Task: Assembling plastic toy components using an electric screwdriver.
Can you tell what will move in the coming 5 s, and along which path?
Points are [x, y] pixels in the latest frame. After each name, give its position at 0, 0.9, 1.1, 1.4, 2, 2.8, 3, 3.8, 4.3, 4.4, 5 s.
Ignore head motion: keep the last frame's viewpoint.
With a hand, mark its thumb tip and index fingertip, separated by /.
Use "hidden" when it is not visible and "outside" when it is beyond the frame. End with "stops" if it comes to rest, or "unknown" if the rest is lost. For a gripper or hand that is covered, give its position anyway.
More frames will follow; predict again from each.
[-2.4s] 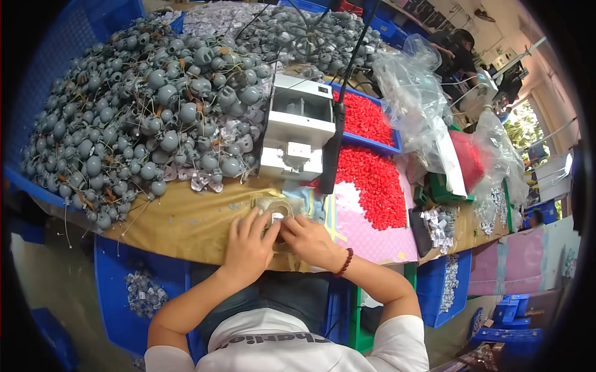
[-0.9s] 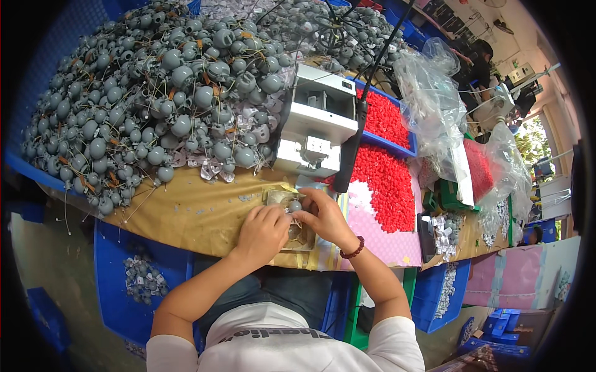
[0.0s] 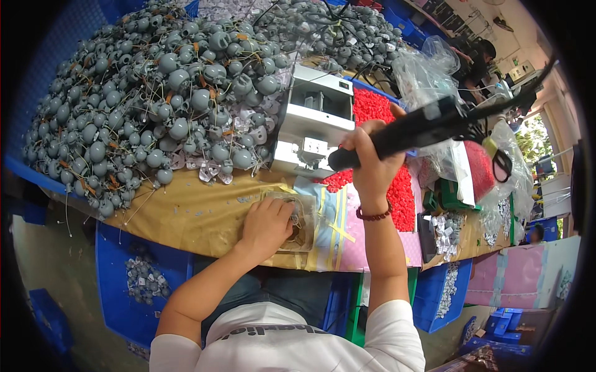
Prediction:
black electric screwdriver: [400, 135] [348, 172] [351, 177] [344, 197] [341, 208] [348, 145] stops
gray round toy body with strings: [294, 216] [291, 217] [291, 217] hidden hidden [288, 211] [288, 213] [244, 240] hidden hidden hidden
left hand: [288, 224]/[290, 208] [288, 223]/[285, 212] [287, 223]/[288, 209] [286, 222]/[289, 208] [286, 222]/[288, 210] [283, 223]/[284, 206] [282, 222]/[284, 206] [232, 252]/[241, 234] [209, 182]/[205, 170] [208, 179]/[204, 168] [214, 198]/[206, 191]
right hand: [353, 133]/[389, 103] [301, 188]/[322, 152] [301, 193]/[307, 185] [295, 206]/[301, 202] [291, 215]/[296, 214] [325, 193]/[333, 179] [294, 202]/[295, 193] [336, 189]/[332, 187] [368, 192]/[369, 189] [368, 190]/[369, 188] [357, 199]/[356, 192]

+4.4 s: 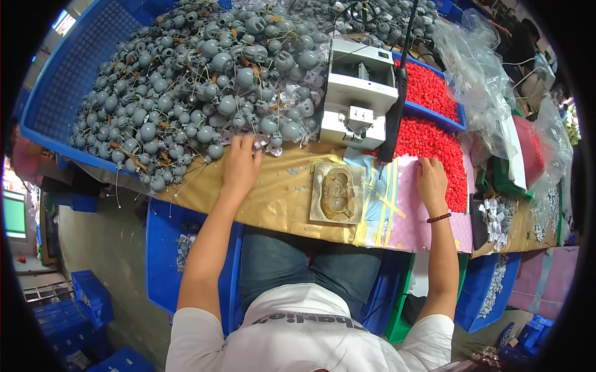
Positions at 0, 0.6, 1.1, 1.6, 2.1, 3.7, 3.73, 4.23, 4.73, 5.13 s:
gray round toy body with strings: hidden hidden hidden hidden [268, 57] [307, 227] [309, 230] [319, 226] [317, 221] [319, 219]
small white plastic plate: hidden [260, 161] [339, 192] [336, 188] stops
left hand: [259, 153]/[254, 143] [265, 172]/[258, 165] [333, 197]/[336, 186] [291, 77]/[285, 65] [267, 29]/[272, 35] [320, 197]/[325, 202] [321, 200]/[327, 205] [327, 231]/[328, 217] [324, 226]/[325, 212] [324, 220]/[326, 207]
right hand: [420, 167]/[422, 165] [408, 173]/[407, 166] [365, 192]/[370, 188] [337, 196]/[340, 193] [340, 195]/[342, 184] [346, 204]/[339, 192] [345, 205]/[339, 192] [347, 201]/[340, 191] [349, 206]/[342, 192] [344, 210]/[342, 198]

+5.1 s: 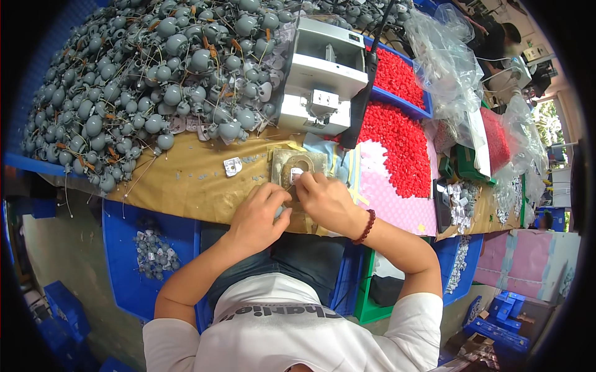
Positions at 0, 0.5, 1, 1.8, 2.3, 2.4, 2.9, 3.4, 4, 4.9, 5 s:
black electric screwdriver: [360, 102] [360, 102] [360, 102] [360, 102] [370, 97] [413, 98] [361, 48] [362, 119] [370, 134] [364, 163] [365, 166]
gray round toy body with strings: [279, 211] [287, 186] [292, 182] [304, 168] [303, 178] [302, 179] [302, 179] [302, 178] stops
left hand: [284, 213]/[286, 198] [287, 199]/[298, 178] [286, 198]/[296, 179] [297, 186]/[301, 167] stops
right hand: [305, 200]/[302, 187] [348, 194]/[344, 174] [326, 173]/[335, 154] [305, 177]/[311, 154] [359, 106]/[382, 90] [381, 104]/[431, 95] [325, 56]/[343, 45] [312, 141]/[344, 93] [309, 153]/[344, 103] [301, 170]/[311, 156] [300, 171]/[309, 164]

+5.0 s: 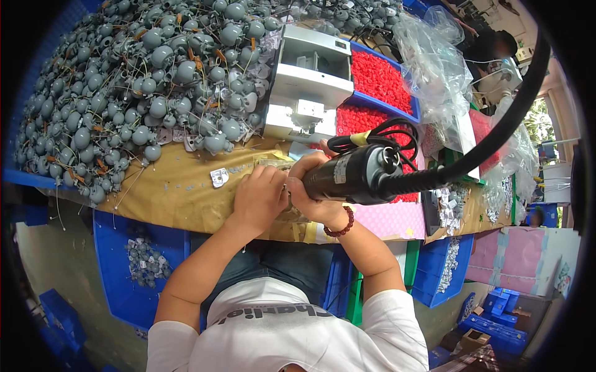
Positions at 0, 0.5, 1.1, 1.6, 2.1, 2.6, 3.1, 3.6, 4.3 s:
black electric screwdriver: [350, 177] [355, 146] [347, 112] stops
gray round toy body with strings: [286, 184] [285, 182] [287, 186] [287, 183] [230, 228] hidden hidden hidden hidden
small white plastic plate: [219, 177] [219, 177] [219, 177] [219, 177] [219, 177] [222, 179] [229, 198] [283, 185] [286, 187]
tiny red plastic piece: hidden hidden hidden hidden hidden hidden [345, 173] [322, 179] [285, 189]
left hand: [282, 192]/[285, 179] [282, 192]/[282, 172] [282, 196]/[282, 179] [281, 195]/[282, 178] [223, 234]/[229, 218] [215, 189]/[221, 173] [227, 205]/[228, 191] [279, 192]/[274, 169] [223, 159]/[212, 139]
right hand: [286, 182]/[294, 176] [302, 161]/[308, 158] [291, 177]/[295, 169] [295, 155]/[295, 159] [293, 190]/[284, 190] [376, 163]/[373, 158] [343, 179]/[345, 176] [290, 195]/[294, 191] [287, 200]/[289, 180]

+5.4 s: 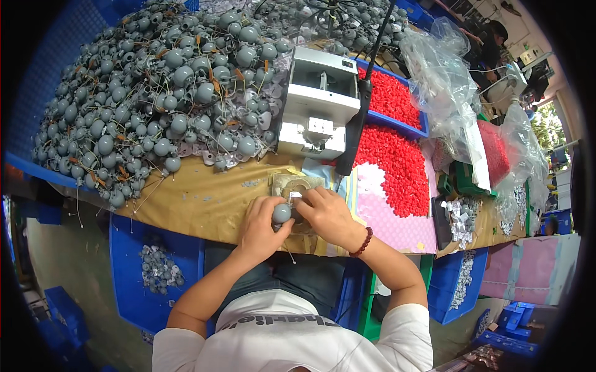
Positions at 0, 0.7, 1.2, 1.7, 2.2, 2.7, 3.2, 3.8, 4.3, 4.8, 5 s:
black electric screwdriver: [356, 127] [356, 127] [356, 127] [356, 127] [356, 127] [359, 126] [379, 85] [350, 144] [352, 157] [356, 185] [354, 173]
gray round toy body with strings: [281, 213] [283, 203] [285, 202] [289, 200] [296, 193] [302, 198] stops
left hand: [287, 221]/[281, 201] [279, 219]/[295, 200] [281, 217]/[297, 202] [279, 218]/[295, 205] [288, 210]/[295, 193] [294, 207]/[297, 191] stops
right hand: [304, 216]/[300, 206] [311, 219]/[303, 204] [333, 212]/[333, 198] [310, 207]/[303, 190] [301, 199]/[303, 175] [350, 132]/[369, 115] [332, 92]/[353, 71] [300, 165]/[323, 134] [300, 175]/[320, 149] [297, 190]/[320, 167] [300, 183]/[311, 185]

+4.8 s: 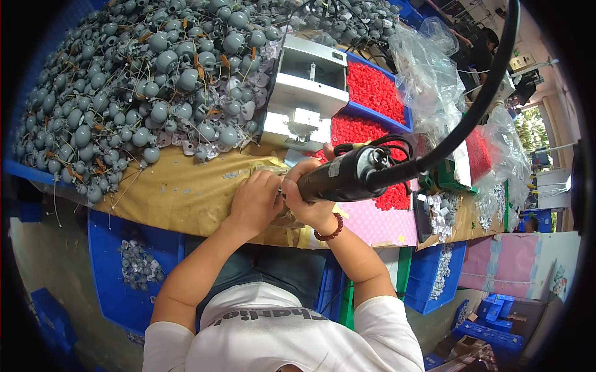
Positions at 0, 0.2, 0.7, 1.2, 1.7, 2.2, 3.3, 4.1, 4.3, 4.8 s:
black electric screwdriver: [341, 178] [339, 166] [359, 129] [342, 118] stops
gray round toy body with strings: [283, 191] [284, 190] [284, 190] [283, 189] [174, 253] hidden hidden hidden hidden hidden
gray round toy body with strings: hidden hidden hidden hidden hidden hidden hidden [218, 144] [251, 238] [260, 218]
tiny red plastic piece: hidden hidden hidden hidden hidden hidden [370, 165] [304, 186] [279, 194] [279, 194]
left hand: [278, 198]/[280, 184] [277, 197]/[279, 182] [278, 201]/[280, 184] [278, 201]/[279, 184] [181, 247]/[180, 235] [210, 166]/[210, 160] [246, 98]/[257, 82] [215, 153]/[229, 124] [245, 236]/[262, 218] [269, 227]/[262, 204]
right hand: [281, 182]/[306, 159] [285, 176]/[296, 178] [343, 148]/[358, 135] [289, 158]/[290, 157] [347, 164]/[346, 158] [364, 167]/[364, 162] [366, 162]/[368, 161] [283, 201]/[281, 195] [290, 207]/[286, 192] [286, 215]/[283, 207]

